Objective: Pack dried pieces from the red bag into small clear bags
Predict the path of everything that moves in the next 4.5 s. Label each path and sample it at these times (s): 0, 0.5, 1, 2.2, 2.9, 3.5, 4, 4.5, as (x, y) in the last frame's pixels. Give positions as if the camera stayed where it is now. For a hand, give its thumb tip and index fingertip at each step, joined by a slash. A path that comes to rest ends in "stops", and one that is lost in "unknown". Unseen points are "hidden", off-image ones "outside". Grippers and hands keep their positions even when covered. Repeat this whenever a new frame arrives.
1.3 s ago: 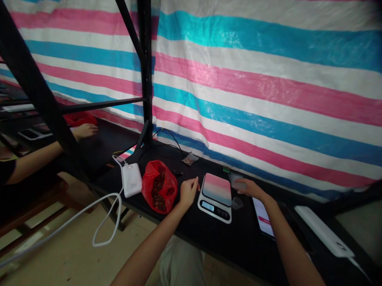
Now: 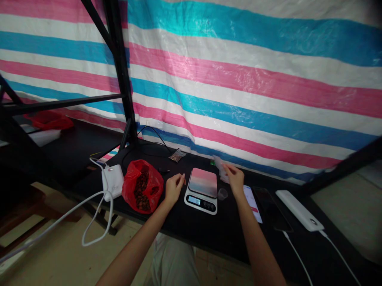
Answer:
empty small clear bag: (220, 165) (185, 172) (183, 171) (179, 174) (178, 177) (183, 172) (187, 176) (187, 179)
left hand: (185, 176)/(186, 184) (186, 179)/(188, 181) (187, 180)/(187, 183) (187, 179)/(187, 186) (186, 182)/(186, 187) (185, 179)/(185, 182) (188, 182)/(187, 182) (187, 183)/(186, 186)
right hand: (222, 165)/(221, 164) (191, 179)/(186, 176) (191, 181)/(186, 177) (190, 180)/(189, 180) (192, 179)/(190, 180) (191, 180)/(190, 179) (197, 176)/(196, 178) (197, 177)/(195, 177)

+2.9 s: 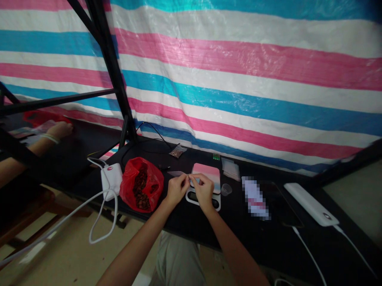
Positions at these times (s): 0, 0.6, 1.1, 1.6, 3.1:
empty small clear bag: (178, 174) (183, 169) (187, 173) (188, 176) (193, 179)
left hand: (187, 179)/(187, 184) (185, 177)/(186, 179) (188, 179)/(188, 179) (188, 180)/(187, 183) (190, 183)/(192, 166)

